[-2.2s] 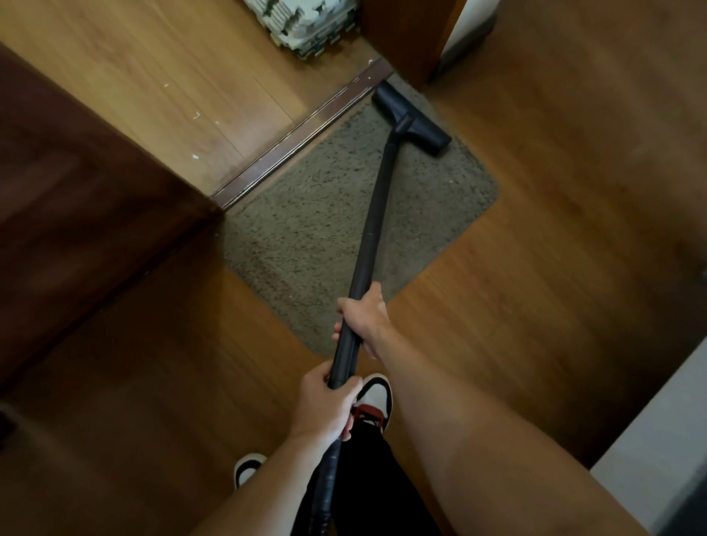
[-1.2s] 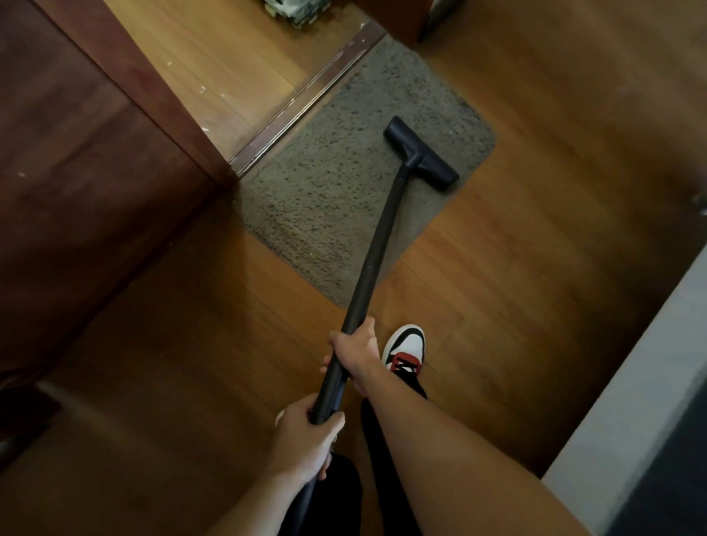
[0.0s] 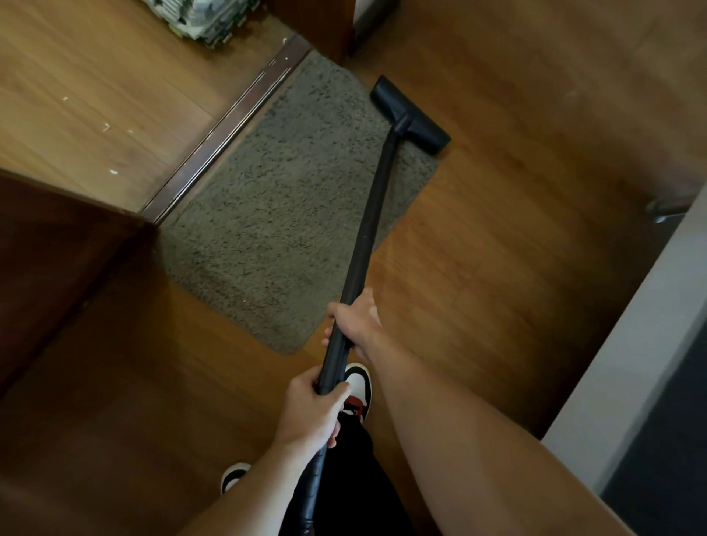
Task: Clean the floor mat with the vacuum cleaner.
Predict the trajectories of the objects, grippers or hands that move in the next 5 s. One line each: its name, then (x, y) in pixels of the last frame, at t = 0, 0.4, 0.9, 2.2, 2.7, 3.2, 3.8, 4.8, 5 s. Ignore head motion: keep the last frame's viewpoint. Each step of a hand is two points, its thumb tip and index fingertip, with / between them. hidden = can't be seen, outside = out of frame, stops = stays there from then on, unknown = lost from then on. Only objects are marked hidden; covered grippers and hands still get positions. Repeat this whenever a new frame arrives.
black vacuum wand with floor nozzle: (363, 245) (316, 314) (255, 420) (362, 287) (360, 287) (292, 384) (188, 520) outside outside
left hand: (347, 386)/(340, 395) (284, 473)/(273, 487) outside (358, 436)/(350, 452) (355, 433)/(347, 447) outside outside outside outside
right hand: (330, 312)/(346, 295) (277, 379)/(299, 359) (206, 497)/(238, 467) (332, 353)/(346, 332) (329, 349)/(344, 329) (255, 456)/(277, 431) outside outside outside

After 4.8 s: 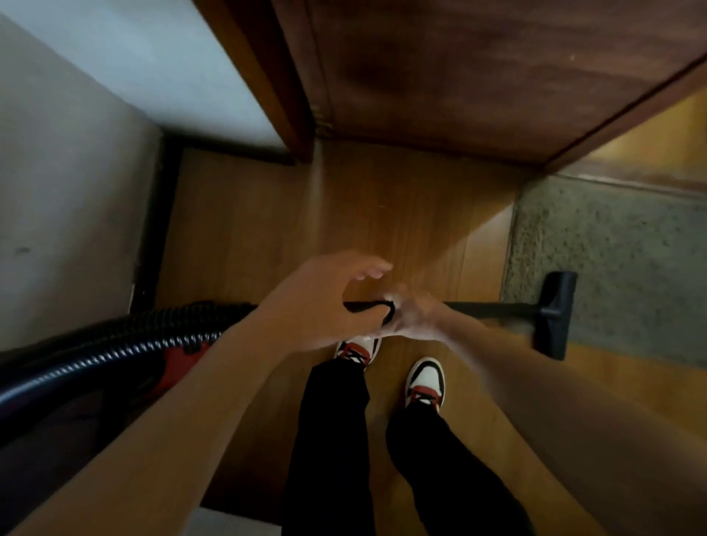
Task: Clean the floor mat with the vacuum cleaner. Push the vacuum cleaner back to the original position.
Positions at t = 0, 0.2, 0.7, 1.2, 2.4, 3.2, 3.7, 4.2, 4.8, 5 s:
black vacuum wand with floor nozzle: (451, 309) (355, 291) (160, 280) (61, 333) (79, 328) (57, 372) (44, 382) outside outside outside
left hand: (389, 310)/(396, 265) (328, 320)/(328, 269) (179, 403)/(177, 388) (175, 401)/(168, 388) (220, 361)/(181, 342) (160, 383)/(119, 383) (125, 386)/(102, 404) outside outside outside
right hand: (361, 339)/(367, 322) (328, 324)/(330, 311) (144, 314)/(152, 312) outside outside outside outside outside outside outside

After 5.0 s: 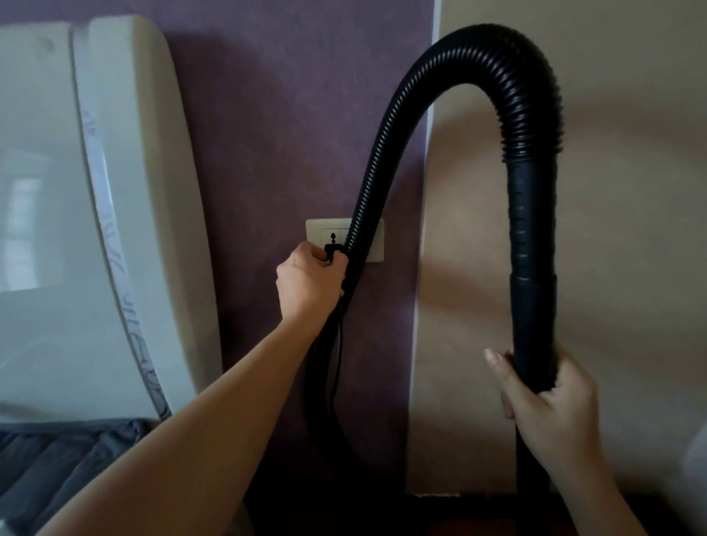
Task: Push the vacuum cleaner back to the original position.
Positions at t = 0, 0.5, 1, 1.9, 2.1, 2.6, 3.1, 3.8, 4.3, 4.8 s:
black vacuum wand with floor nozzle: (535, 374) (543, 370) (550, 372) (561, 428) (565, 434) (562, 443) (556, 441) (561, 420) hidden hidden
black power plug with cord: (334, 251) (334, 253) (343, 266) hidden hidden hidden hidden hidden hidden hidden
left hand: (337, 252)/(329, 262) (341, 249)/(330, 264) (349, 264)/(334, 285) outside/(379, 497) outside (424, 524)/(387, 523) (421, 521)/(395, 519) (414, 535)/(410, 535) (539, 492)/(530, 464) unknown
right hand: (490, 360)/(507, 374) (502, 354)/(517, 365) (509, 354)/(524, 363) (519, 404)/(540, 398) (522, 403)/(543, 399) (517, 407)/(539, 402) (511, 410)/(533, 406) (514, 390)/(546, 392) unknown

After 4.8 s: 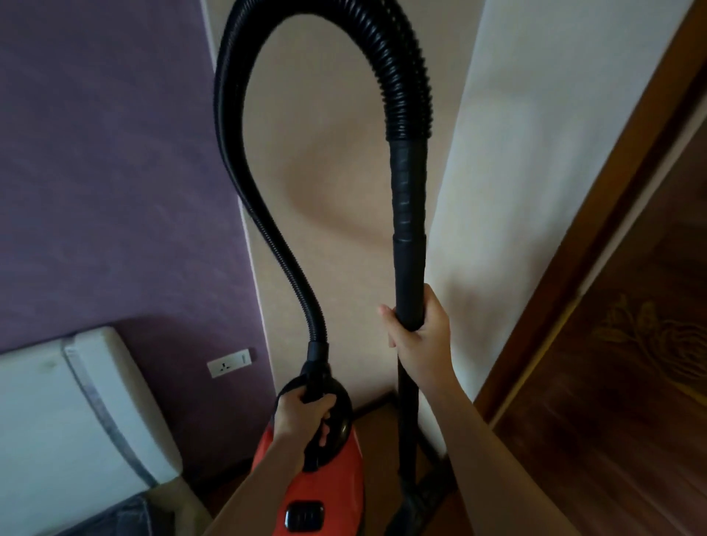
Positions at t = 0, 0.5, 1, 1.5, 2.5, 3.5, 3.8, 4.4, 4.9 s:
black vacuum wand with floor nozzle: (410, 315) (470, 287) (481, 280) (520, 332) hidden hidden hidden hidden hidden
red and black vacuum cleaner body: (315, 464) (365, 409) (385, 368) (397, 374) outside hidden hidden hidden hidden
left hand: (331, 405)/(327, 404) (369, 353)/(368, 355) (401, 327)/(399, 332) (436, 351)/(430, 355) outside unknown
right hand: (380, 311)/(396, 310) (439, 275)/(460, 272) (452, 263)/(470, 267) (503, 308)/(509, 323) unknown

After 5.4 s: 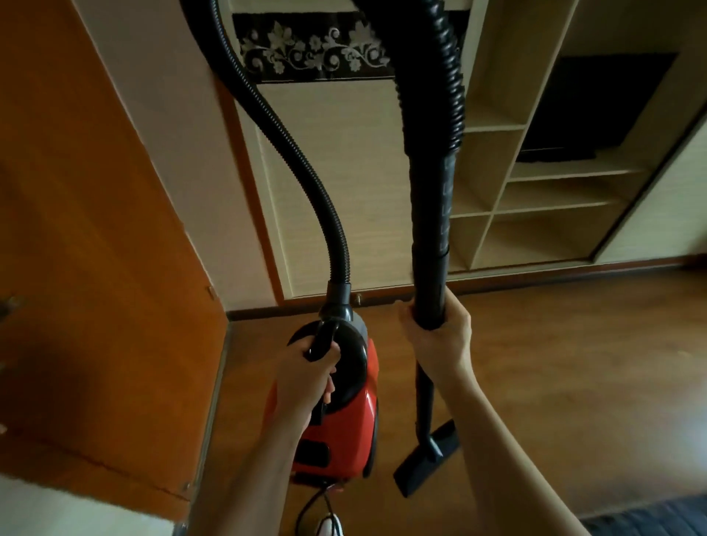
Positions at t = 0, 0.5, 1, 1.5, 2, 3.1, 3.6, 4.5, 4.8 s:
black vacuum wand with floor nozzle: (429, 315) (432, 216) (507, 196) (603, 179) (664, 173) outside outside outside outside
red and black vacuum cleaner body: (328, 402) (342, 274) (434, 237) (522, 211) (583, 200) outside outside outside outside
left hand: (337, 344)/(334, 363) (361, 243)/(359, 252) (446, 211)/(445, 215) (536, 191)/(534, 194) (603, 185)/(600, 187) outside outside outside outside
right hand: (401, 310)/(415, 307) (414, 211)/(422, 210) (492, 192)/(500, 196) (584, 176)/(597, 174) (647, 172)/(657, 168) outside outside outside outside

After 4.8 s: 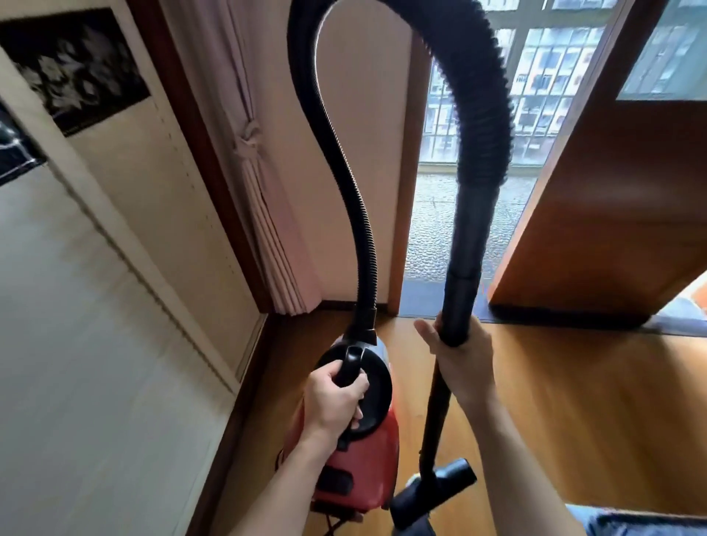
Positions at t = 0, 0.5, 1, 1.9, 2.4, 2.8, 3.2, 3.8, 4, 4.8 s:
black vacuum wand with floor nozzle: (454, 329) (423, 215) (391, 191) (358, 218) (344, 255) (345, 256) (344, 271) stops
red and black vacuum cleaner body: (348, 429) (378, 284) (341, 253) (337, 288) (334, 335) (340, 348) (342, 348) (344, 353) (344, 352) (343, 345)
left hand: (361, 379)/(359, 389) (370, 262)/(372, 266) (343, 238)/(345, 238) (335, 281)/(337, 281) (336, 325)/(337, 327) (341, 336)/(341, 338) (343, 335)/(343, 337) (343, 340)/(343, 341) (343, 336)/(343, 338) (343, 331)/(341, 334)
right hand: (416, 324)/(437, 338) (398, 217)/(414, 219) (371, 196)/(384, 194) (347, 224)/(354, 219) (333, 258)/(341, 258) (335, 256)/(341, 253) (336, 277)/(340, 277) (334, 275)/(340, 279) (335, 276)/(339, 278) (335, 281)/(339, 285)

